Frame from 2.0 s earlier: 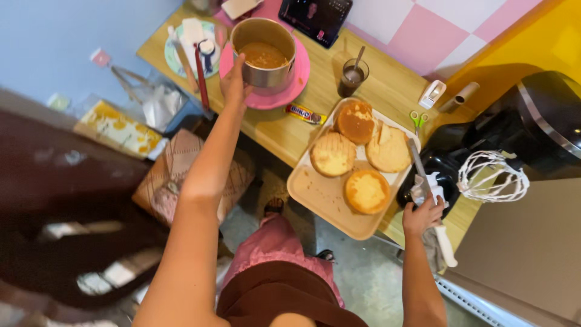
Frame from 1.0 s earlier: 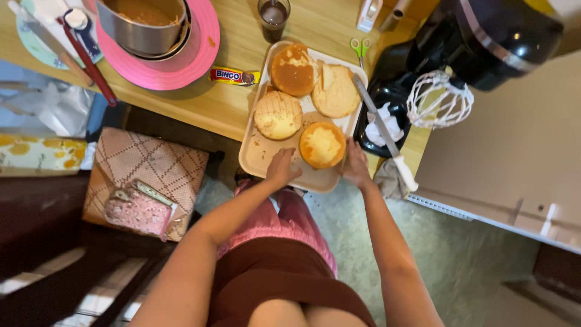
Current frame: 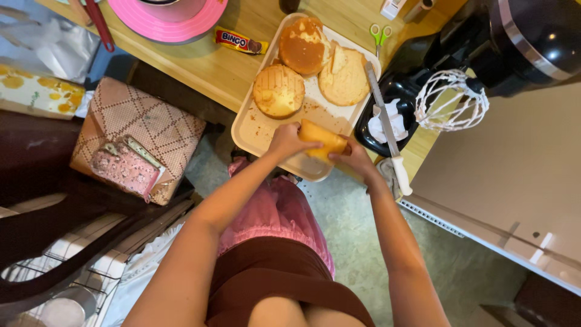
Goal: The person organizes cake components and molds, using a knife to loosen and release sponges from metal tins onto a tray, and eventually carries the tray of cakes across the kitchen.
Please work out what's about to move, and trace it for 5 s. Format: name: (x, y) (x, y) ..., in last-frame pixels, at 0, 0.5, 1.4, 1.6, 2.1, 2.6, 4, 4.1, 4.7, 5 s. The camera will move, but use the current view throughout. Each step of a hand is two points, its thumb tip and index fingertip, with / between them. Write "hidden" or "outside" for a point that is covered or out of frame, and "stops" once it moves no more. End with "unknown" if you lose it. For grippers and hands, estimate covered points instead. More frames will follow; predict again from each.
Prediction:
round golden sponge cake layer: (323, 142) (332, 125) (325, 128) (320, 132) (284, 146) (283, 148) (278, 150) stops
left hand: (321, 146)/(302, 134) (325, 114)/(310, 122) (317, 152)/(305, 111) (311, 153)/(300, 116) (271, 160)/(269, 127) (263, 162)/(263, 128) (228, 161)/(221, 156) (203, 180)/(186, 165) outside outside
right hand: (332, 157)/(337, 137) (361, 132)/(344, 140) (346, 144)/(346, 124) (338, 148)/(339, 129) (306, 163)/(308, 148) (304, 165)/(307, 149) (254, 144)/(247, 133) (231, 164)/(222, 162) outside outside

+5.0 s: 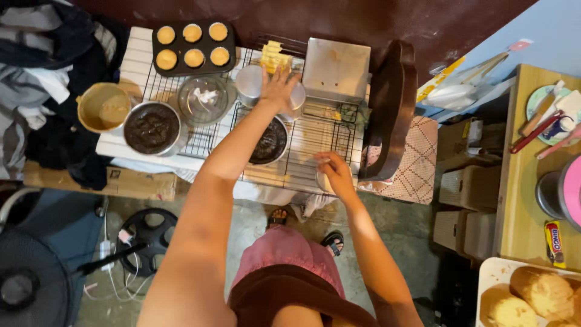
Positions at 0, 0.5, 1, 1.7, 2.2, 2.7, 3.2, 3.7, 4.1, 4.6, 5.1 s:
small round metal cake tin: (290, 98) (285, 93) (371, 162) outside outside outside outside outside outside outside outside
small browned sponge cake: hidden hidden (383, 173) (490, 324) outside (571, 318) outside outside outside outside outside
left hand: (293, 118)/(298, 74) (287, 114)/(287, 72) (352, 147)/(359, 150) (495, 297)/(513, 325) (562, 302)/(570, 326) outside/(574, 306) outside/(580, 320) outside outside outside outside
right hand: (322, 166)/(317, 158) (335, 164)/(332, 158) (393, 204)/(390, 195) outside outside outside outside outside outside outside outside

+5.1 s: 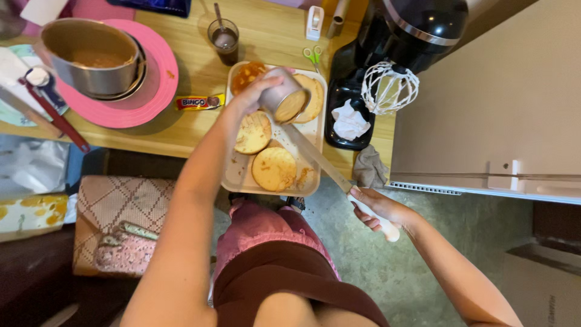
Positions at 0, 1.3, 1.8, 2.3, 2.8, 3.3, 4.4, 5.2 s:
long serrated knife with white handle: (336, 176) (336, 159) (337, 159) (342, 153) (341, 155) (338, 157) (344, 146) (347, 150)
small round metal cake tin: (283, 95) (279, 112) (276, 106) (265, 93) (273, 96) (269, 106) (271, 98) (273, 99)
small browned sponge cake: (290, 106) (283, 125) (282, 120) (267, 92) (273, 96) (274, 109) (278, 102) (280, 104)
left hand: (281, 80)/(291, 71) (292, 94)/(281, 93) (286, 85)/(283, 92) (236, 89)/(262, 78) (246, 88)/(282, 90) (251, 94)/(263, 78) (256, 88)/(262, 70) (259, 91)/(267, 71)
right hand: (352, 188)/(357, 205) (367, 193)/(348, 165) (373, 201)/(357, 169) (370, 206)/(372, 194) (366, 206)/(365, 196) (366, 207)/(366, 197) (375, 198)/(372, 188) (367, 191)/(362, 185)

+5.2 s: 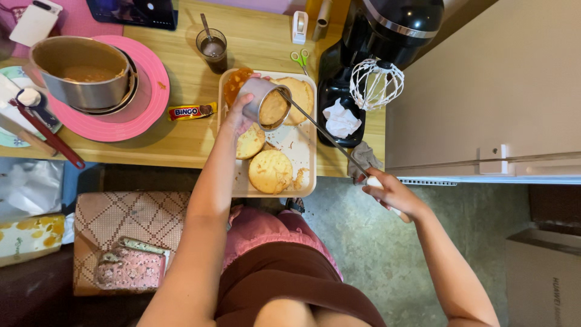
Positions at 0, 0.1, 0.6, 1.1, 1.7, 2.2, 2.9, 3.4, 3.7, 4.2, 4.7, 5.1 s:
long serrated knife with white handle: (341, 151) (341, 150) (336, 147) (328, 153) (335, 148) (349, 158) (335, 150) (334, 164) (340, 150) (340, 155) (337, 161) (359, 180)
small round metal cake tin: (265, 104) (264, 104) (274, 114) (269, 117) (269, 107) (269, 95) (281, 103) (272, 111) (274, 109) (279, 118) (279, 110) (292, 127)
small browned sponge cake: (272, 108) (271, 108) (286, 123) (277, 128) (276, 116) (272, 94) (284, 98) (271, 110) (278, 111) (286, 130) (288, 123) (288, 130)
left hand: (251, 96)/(258, 76) (249, 97)/(257, 78) (261, 90)/(274, 88) (277, 102)/(276, 98) (270, 93)/(270, 89) (245, 80)/(264, 84) (256, 94)/(284, 102) (247, 91)/(275, 93) (250, 87)/(272, 88) (275, 106)/(282, 94) (277, 99)/(281, 87) (302, 135)/(303, 107)
right hand: (364, 190)/(359, 184) (364, 190)/(358, 183) (369, 185)/(353, 149) (353, 183)/(340, 158) (374, 185)/(359, 160) (372, 205)/(369, 174) (371, 195)/(358, 167) (379, 205)/(361, 178) (379, 199)/(367, 168) (364, 193)/(355, 161) (371, 201)/(356, 174) (393, 215)/(380, 193)

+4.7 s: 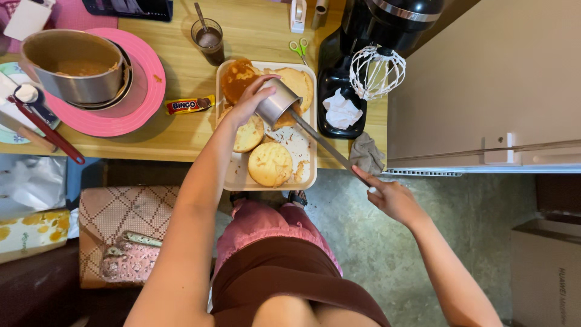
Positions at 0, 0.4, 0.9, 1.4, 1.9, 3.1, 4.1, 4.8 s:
long serrated knife with white handle: (336, 153) (358, 174) (359, 186) (343, 182) (353, 167) (219, 110) (204, 148) (172, 284)
small round metal cake tin: (277, 102) (291, 120) (294, 121) (273, 123) (274, 119) (115, 42) (69, 34) (69, 34)
left hand: (275, 91)/(279, 79) (301, 128)/(302, 100) (304, 133)/(307, 104) (285, 130)/(281, 102) (284, 121)/(273, 96) (80, 38)/(85, 32) (141, 173)/(102, 172) outside
right hand: (370, 195)/(355, 167) (393, 209)/(379, 187) (389, 220)/(376, 197) (361, 204)/(351, 184) (370, 198)/(363, 172) (246, 147)/(238, 118) (255, 170)/(233, 151) (223, 268)/(189, 265)

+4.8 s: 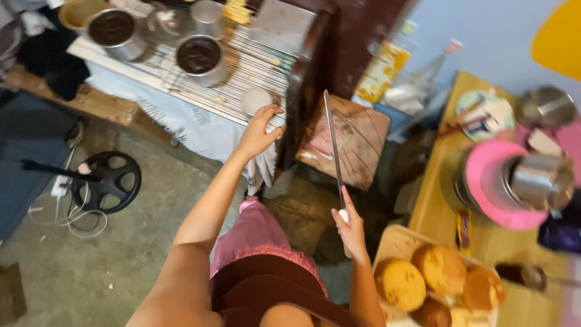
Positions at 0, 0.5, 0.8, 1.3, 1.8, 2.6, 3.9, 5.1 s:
long serrated knife with white handle: (338, 171) (276, 68) (281, 25) (288, 36) (329, 105) outside outside outside
small round metal tin with pale sponge: (208, 17) (208, 17) outside outside (311, 60) (416, 268) outside outside
left hand: (281, 130)/(281, 111) (220, 20)/(221, 3) (234, 8)/outside (230, 4)/outside (296, 29)/(312, 50) (445, 265)/(428, 273) outside outside
right hand: (332, 212)/(346, 188) (269, 107)/(282, 86) (268, 60)/(283, 42) (272, 69)/(290, 52) (303, 133)/(311, 132) outside outside outside

